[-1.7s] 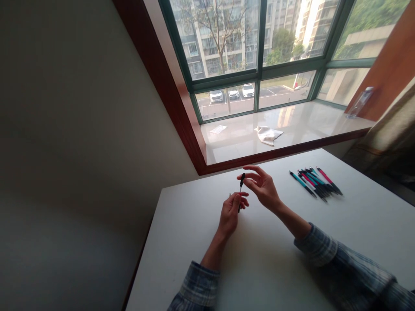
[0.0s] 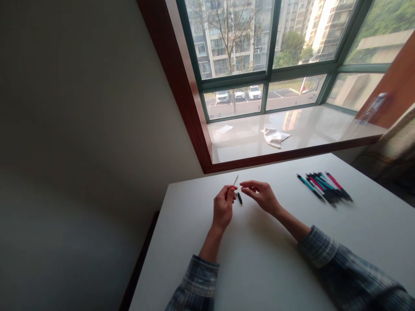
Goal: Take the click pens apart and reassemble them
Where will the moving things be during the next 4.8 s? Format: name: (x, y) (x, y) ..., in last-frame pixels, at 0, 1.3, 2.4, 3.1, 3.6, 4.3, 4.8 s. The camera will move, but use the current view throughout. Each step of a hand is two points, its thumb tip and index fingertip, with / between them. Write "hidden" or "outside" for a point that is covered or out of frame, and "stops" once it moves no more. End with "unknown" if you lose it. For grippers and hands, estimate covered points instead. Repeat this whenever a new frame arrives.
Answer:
pink pen barrel: (230, 194) (212, 190) (219, 191) (229, 195) (224, 197) (231, 200) (225, 192)
thin ink refill: (235, 182) (236, 207) (239, 208) (242, 211) stops
left hand: (234, 188)/(238, 190) (223, 182)/(221, 185) (231, 186)/(230, 187) (243, 194)/(241, 202) (238, 198)/(233, 200) (237, 203)/(237, 201) (232, 191)/(232, 186)
right hand: (242, 192)/(240, 184) (240, 210)/(237, 211) (241, 203)/(234, 203) (241, 203)/(236, 194) (243, 203)/(236, 195) (249, 193)/(244, 192) (249, 196)/(243, 195)

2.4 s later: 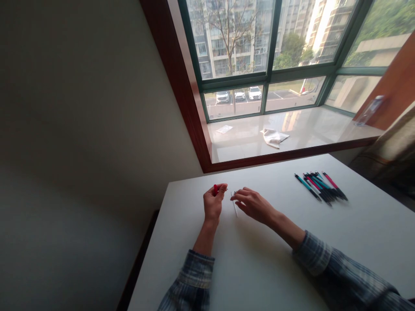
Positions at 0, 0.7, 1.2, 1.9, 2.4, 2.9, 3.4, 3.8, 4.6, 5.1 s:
pink pen barrel: (215, 189) (225, 193) (221, 196) (227, 199) (221, 191) (229, 191) (235, 187) (246, 187) (252, 202) (243, 204)
left hand: (227, 184)/(227, 186) (238, 193)/(236, 201) (234, 197)/(230, 198) (233, 201)/(233, 199) (229, 190)/(229, 185) (230, 185)/(235, 182) (228, 185)/(226, 183) (244, 194)/(240, 192) (230, 187)/(227, 186) (231, 188)/(229, 186)
right hand: (237, 202)/(230, 202) (236, 201)/(232, 192) (239, 201)/(232, 193) (246, 192)/(240, 191) (245, 195)/(239, 194) (231, 203)/(237, 200) (242, 190)/(242, 189) (253, 178)/(250, 176) (254, 209)/(248, 206) (248, 211)/(242, 208)

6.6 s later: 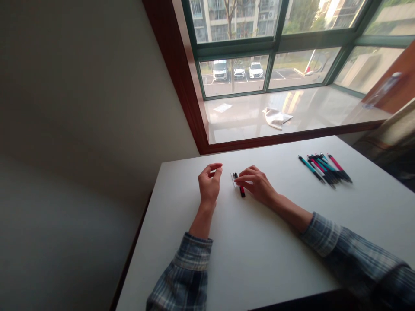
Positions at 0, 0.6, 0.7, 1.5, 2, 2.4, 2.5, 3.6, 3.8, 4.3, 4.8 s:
teal pen barrel: (309, 167) (309, 167) (309, 167) (305, 166) (296, 167) (245, 193) (240, 191) (247, 186) (248, 188) (243, 190) (223, 181)
black pen grip section: hidden hidden hidden hidden (316, 161) (252, 179) (246, 183) (254, 182) (255, 183) (248, 178) (223, 164)
small silver pen tip: hidden hidden hidden hidden hidden hidden hidden hidden (263, 181) (268, 171) (244, 173)
left hand: (221, 168)/(222, 166) (220, 168)/(220, 165) (220, 168)/(220, 165) (224, 176)/(228, 174) (227, 177)/(229, 175) (231, 181)/(234, 179) (246, 188)/(244, 182) (252, 186)/(255, 187) (253, 185)/(257, 187) (248, 178)/(253, 182) (225, 171)/(227, 164)
right hand: (237, 183)/(234, 183) (238, 181)/(234, 181) (242, 178)/(239, 178) (315, 176)/(311, 170) (316, 161)/(314, 149) (256, 173)/(253, 165) (251, 179)/(250, 172) (262, 179)/(255, 167) (263, 179)/(258, 168) (266, 174)/(266, 169) (245, 173)/(240, 169)

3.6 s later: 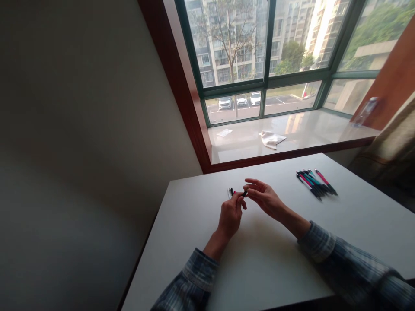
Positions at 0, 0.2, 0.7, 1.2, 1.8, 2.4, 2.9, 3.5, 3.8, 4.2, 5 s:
teal pen barrel: (239, 198) (241, 200) (235, 201) (220, 194) (236, 195) (241, 195) (243, 195) (244, 195) (244, 195) (244, 194) (228, 195)
black pen grip section: (244, 194) (246, 194) (239, 190) (220, 180) (244, 188) (246, 187) (246, 186) (247, 187) (247, 187) (248, 184) (253, 191)
small silver pen tip: hidden (248, 192) (252, 183) (239, 187) stops
left hand: (243, 197)/(247, 199) (244, 197)/(248, 199) (238, 190)/(244, 194) (221, 185)/(223, 180) (240, 193)/(240, 193) (243, 193)/(246, 196) (244, 194)/(247, 196) (245, 193)/(248, 196) (245, 193)/(248, 197) (245, 193)/(248, 196) (228, 184)/(231, 184)
right hand: (249, 191)/(245, 181) (250, 190)/(247, 182) (253, 186)/(254, 183) (241, 188)/(236, 185) (246, 187)/(258, 196) (247, 187)/(245, 176) (248, 186)/(244, 173) (247, 187)/(244, 174) (246, 187)/(244, 176) (250, 184)/(247, 173) (251, 196)/(247, 189)

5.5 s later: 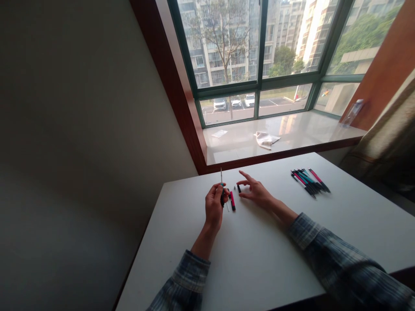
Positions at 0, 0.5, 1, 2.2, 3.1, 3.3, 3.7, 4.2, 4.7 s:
teal pen barrel: (223, 196) (224, 195) (234, 200) (212, 190) (211, 190) (211, 190) (211, 190) (213, 191) (227, 194)
thin ink refill: (222, 177) (223, 176) (239, 184) (237, 200) (239, 205) (238, 205) (236, 203) (235, 201) (237, 205)
left hand: (223, 185)/(225, 186) (224, 185)/(227, 187) (237, 192)/(239, 192) (222, 185)/(221, 188) (222, 185)/(221, 189) (221, 185)/(221, 189) (222, 185)/(221, 189) (224, 186)/(223, 191) (238, 194)/(238, 199)
right hand: (241, 195)/(240, 171) (239, 194)/(236, 174) (237, 190)/(234, 190) (238, 204)/(238, 206) (242, 218)/(240, 216) (241, 221)/(239, 217) (237, 216)/(236, 215) (236, 210)/(234, 207) (235, 200)/(232, 193)

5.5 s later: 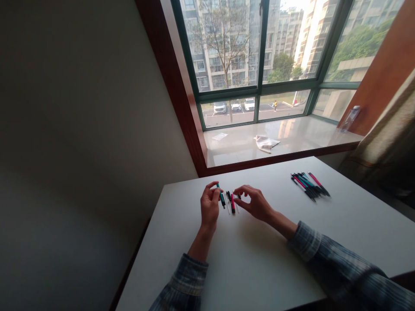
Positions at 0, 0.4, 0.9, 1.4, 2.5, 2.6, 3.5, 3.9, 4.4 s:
teal pen barrel: (221, 196) (229, 190) (245, 188) (248, 198) (242, 202) stops
left hand: (220, 188)/(219, 183) (223, 189)/(219, 186) (244, 199)/(240, 196) (233, 193)/(229, 192) (237, 194)/(234, 192) (239, 195)/(237, 194) (224, 190)/(219, 185) (224, 191)/(221, 186) (224, 192)/(222, 188)
right hand: (235, 200)/(233, 195) (235, 198)/(235, 193) (249, 179)/(246, 174) (251, 208)/(243, 210) (242, 200)/(239, 194) (240, 196)/(238, 192) (239, 198)/(231, 193) (238, 198)/(231, 195) (298, 181)/(298, 180)

